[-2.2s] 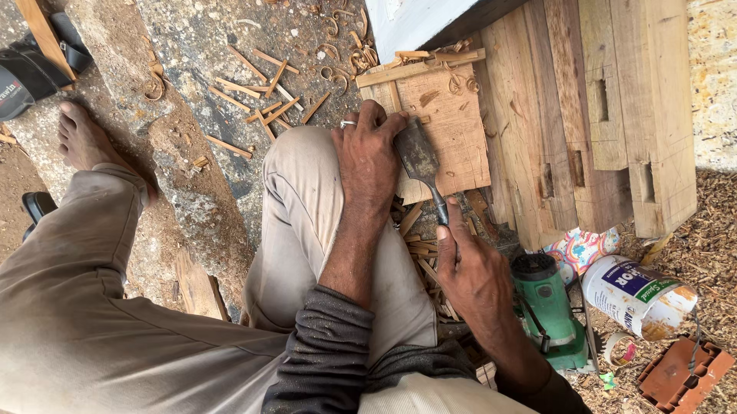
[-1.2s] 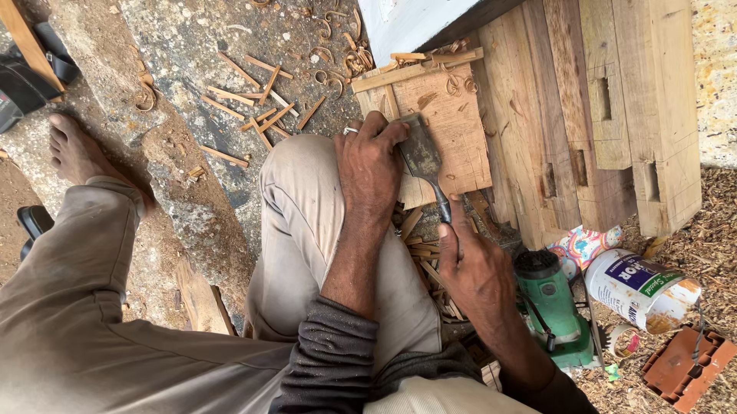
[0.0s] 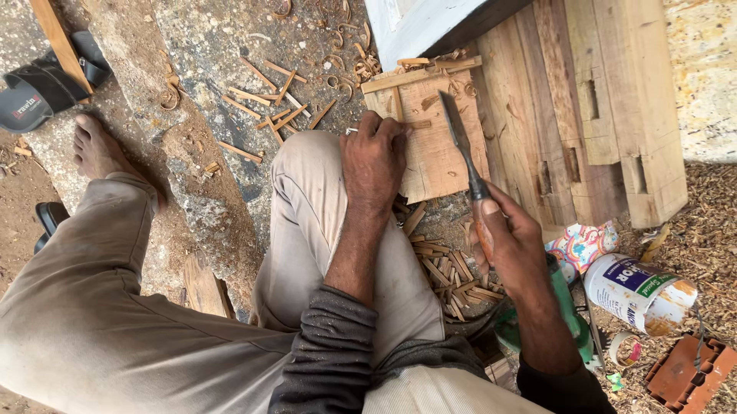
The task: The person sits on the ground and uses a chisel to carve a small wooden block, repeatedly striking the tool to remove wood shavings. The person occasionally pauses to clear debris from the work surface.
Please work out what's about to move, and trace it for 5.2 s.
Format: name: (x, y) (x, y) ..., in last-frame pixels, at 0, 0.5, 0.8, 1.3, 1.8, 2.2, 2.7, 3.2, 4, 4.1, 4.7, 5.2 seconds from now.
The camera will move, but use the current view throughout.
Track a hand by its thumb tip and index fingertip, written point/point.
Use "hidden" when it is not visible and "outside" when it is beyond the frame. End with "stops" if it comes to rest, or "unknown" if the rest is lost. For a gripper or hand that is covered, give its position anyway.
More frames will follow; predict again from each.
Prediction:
wood chisel: (472, 170) (474, 189) (471, 189) (456, 194) (451, 192) (439, 182) (431, 154) (486, 186) (451, 189) (447, 189) (432, 175) (431, 170)
thin wooden peg: (398, 106) (398, 110) (399, 109) (399, 105) (398, 101) (395, 99) (401, 98) (401, 102) (401, 98) (401, 97) (399, 91) (396, 83)
left hand: (409, 131)/(398, 135) (411, 134)/(394, 138) (409, 132)/(395, 135) (400, 138)/(398, 108) (390, 137)/(399, 109) (396, 129)/(404, 121) (391, 130)/(392, 99) (393, 134)/(403, 122) (390, 135)/(405, 111) (400, 134)/(407, 112) (401, 119)/(408, 110) (395, 118)/(407, 105)
right hand: (485, 204)/(480, 183) (486, 222)/(485, 198) (484, 222)/(483, 200) (468, 232)/(478, 202) (463, 231)/(473, 200) (439, 213)/(455, 181) (437, 187)/(441, 161) (487, 231)/(503, 199) (464, 231)/(471, 195) (457, 238)/(466, 196) (434, 213)/(449, 178) (433, 212)/(448, 176)

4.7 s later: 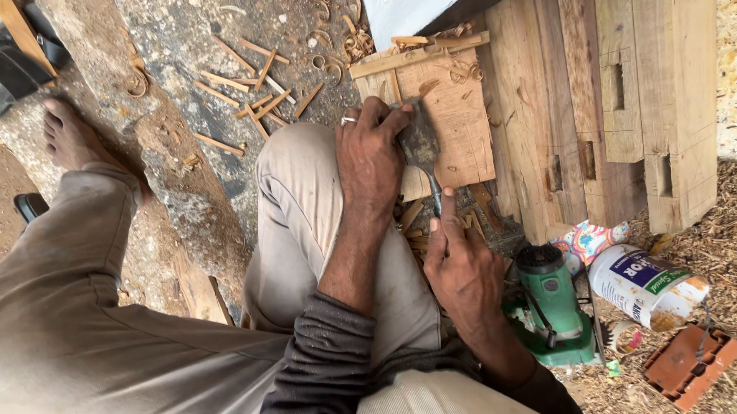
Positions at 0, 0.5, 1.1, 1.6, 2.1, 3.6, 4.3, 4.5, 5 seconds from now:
wood chisel: (434, 184) (432, 178) (432, 170) (437, 156) (432, 298) (426, 176) (499, 172) (450, 169) (525, 137)
thin wooden peg: (396, 89) (392, 79) (395, 82) (367, 94) (338, 107) hidden hidden hidden hidden
small flat wooden strip: (415, 160) (415, 160) (415, 160) (415, 160) (415, 160) (378, 192) (384, 176) stops
left hand: (399, 121)/(407, 109) (392, 120)/(405, 105) (387, 123)/(382, 90) (392, 125)/(381, 88) (341, 121)/(332, 104) (355, 221)/(350, 189) (353, 201)/(357, 178) (360, 197)/(361, 176) (358, 193)/(357, 175)
right hand: (436, 226)/(453, 187) (435, 225)/(451, 186) (434, 214)/(452, 178) (436, 194)/(452, 160) (432, 367)/(418, 313) (438, 222)/(437, 183) (494, 213)/(503, 171) (456, 210)/(461, 167) (510, 185)/(521, 146)

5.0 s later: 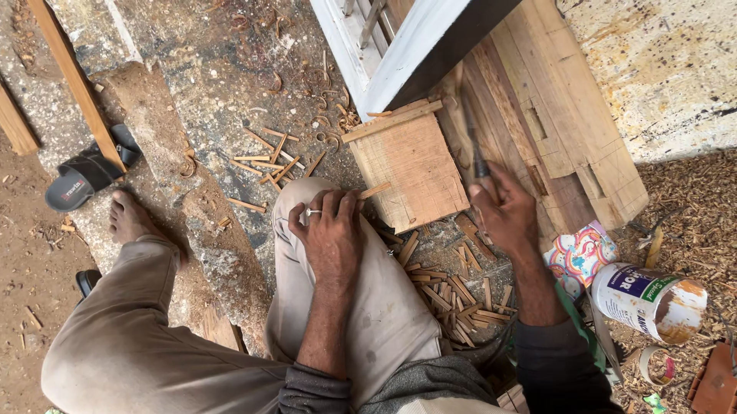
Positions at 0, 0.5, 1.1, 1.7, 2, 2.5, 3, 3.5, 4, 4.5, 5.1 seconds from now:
wood chisel: (477, 155) (459, 214) (453, 215) (482, 223) (501, 224) (509, 230) (522, 232) (515, 229) (518, 228) (523, 227) (535, 226)
small flat wooden strip: (373, 191) (393, 149) (396, 150) (401, 157) stops
left hand: (354, 207)/(352, 192) (382, 160)/(374, 152) (386, 165)/(379, 154) (423, 221)/(412, 224) (417, 276)/(412, 245) (449, 284)/(448, 256) (433, 276)/(446, 252) (446, 285)/(458, 265) (442, 264)/(458, 251) (454, 264)/(471, 251) (455, 268)/(470, 264)
right hand: (472, 192)/(478, 164) (460, 251)/(473, 219) (455, 249)/(468, 220) (471, 259)/(483, 229) (491, 262)/(500, 236) (496, 269)/(505, 245) (508, 267)/(518, 242) (503, 265)/(514, 240) (506, 265)/(518, 239) (509, 264)/(520, 239) (521, 266)/(530, 243)

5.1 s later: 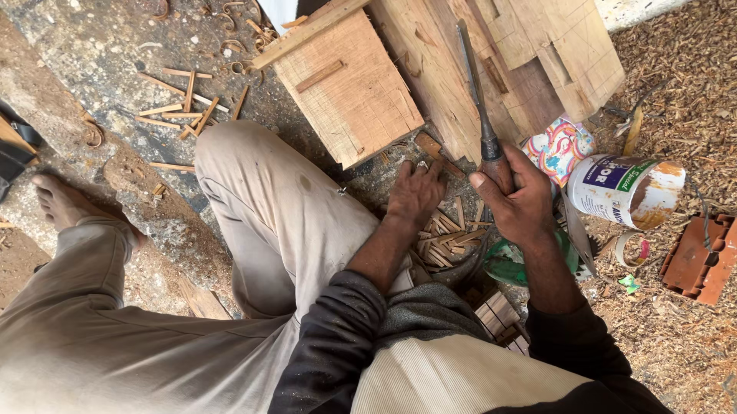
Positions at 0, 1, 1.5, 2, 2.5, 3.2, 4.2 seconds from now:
wood chisel: (486, 129) (444, 127) (433, 126) (392, 112) (394, 131) (394, 125) (373, 153)
thin wooden peg: hidden (273, 64) (306, 86) (294, 78) (289, 72) (292, 73) (300, 72)
left hand: (418, 192)/(433, 184) (280, 79)/(298, 72) (290, 96)/(301, 72) (319, 104)/(301, 79) (314, 110)/(297, 82) (324, 108)/(300, 84) (304, 105)/(319, 97)
right hand: (476, 178)/(483, 149) (441, 178)/(446, 147) (430, 172)/(434, 143) (408, 150)/(412, 112) (409, 171)/(413, 133) (417, 170)/(417, 127) (392, 198)/(394, 156)

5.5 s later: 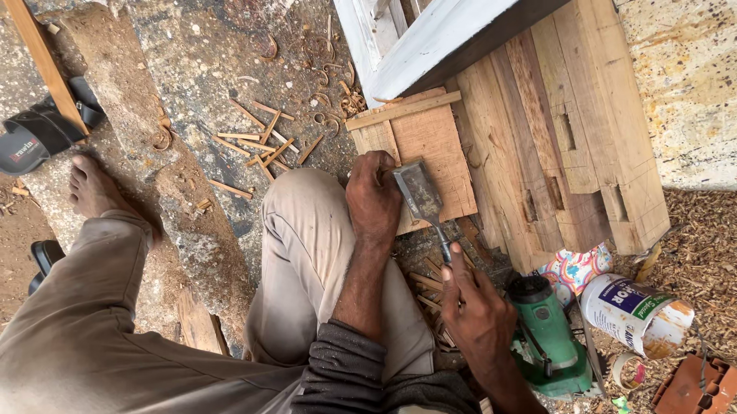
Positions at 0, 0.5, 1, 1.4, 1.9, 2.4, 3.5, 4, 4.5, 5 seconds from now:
wood chisel: (440, 235) (434, 224) (429, 207) (440, 220) (445, 222) (433, 204) (439, 225) (430, 208) (428, 195) (435, 204)
thin wooden peg: (393, 141) (392, 136) (392, 125) (394, 131) (397, 138) (396, 133) (397, 136) (399, 137) (401, 133) (404, 129)
left hand: (387, 171)/(389, 165) (398, 169)/(409, 168) (400, 163)/(408, 155) (393, 163)/(403, 152) (394, 162)/(388, 154) (391, 164)/(383, 147) (389, 169)/(382, 124) (390, 170)/(376, 130) (392, 175)/(373, 139) (391, 164)/(388, 128)
right hand: (448, 276)/(459, 247) (438, 268)/(449, 234) (427, 242)/(440, 207) (442, 258)/(454, 223) (443, 256)/(454, 221) (439, 251)/(453, 216) (446, 272)/(456, 239) (432, 239)/(443, 209) (427, 256)/(441, 227) (442, 245)/(453, 217)

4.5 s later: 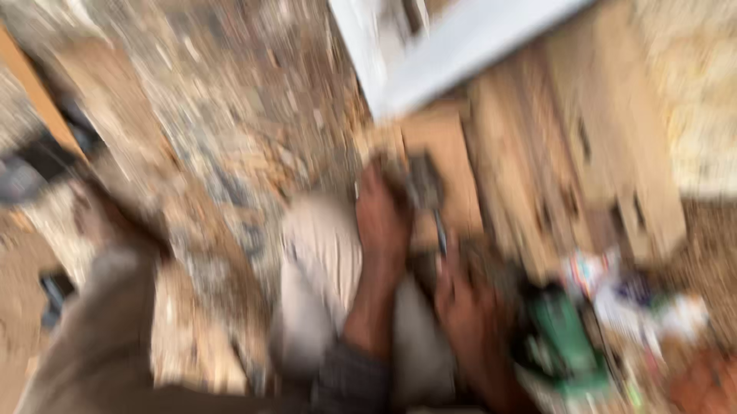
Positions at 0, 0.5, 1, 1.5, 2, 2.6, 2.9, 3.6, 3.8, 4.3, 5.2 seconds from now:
wood chisel: (439, 224) (448, 238) (470, 227) (579, 228) (525, 234) (524, 231) (478, 225) (456, 243) (449, 255) (445, 251) (427, 215)
thin wooden peg: (408, 160) (411, 157) (400, 157) (440, 168) (415, 167) (390, 166) (393, 168) (395, 163) (396, 161) (397, 154) (392, 137)
left hand: (399, 202)/(379, 166) (399, 192)/(395, 158) (398, 175)/(392, 166) (433, 165)/(443, 156) (447, 212)/(460, 213) (403, 192)/(400, 187) (403, 195)/(395, 189) (398, 195)/(395, 173) (387, 194)/(394, 169) (387, 176)/(401, 173) (392, 182)/(404, 161)
right hand: (441, 287)/(454, 258) (457, 281)/(467, 251) (496, 285)/(524, 245) (656, 210)/(718, 140) (533, 202)/(576, 189) (588, 274)/(614, 261) (510, 285)/(540, 280) (467, 299)/(478, 262) (467, 307)/(477, 271) (456, 298)/(461, 263) (431, 263)/(441, 231)

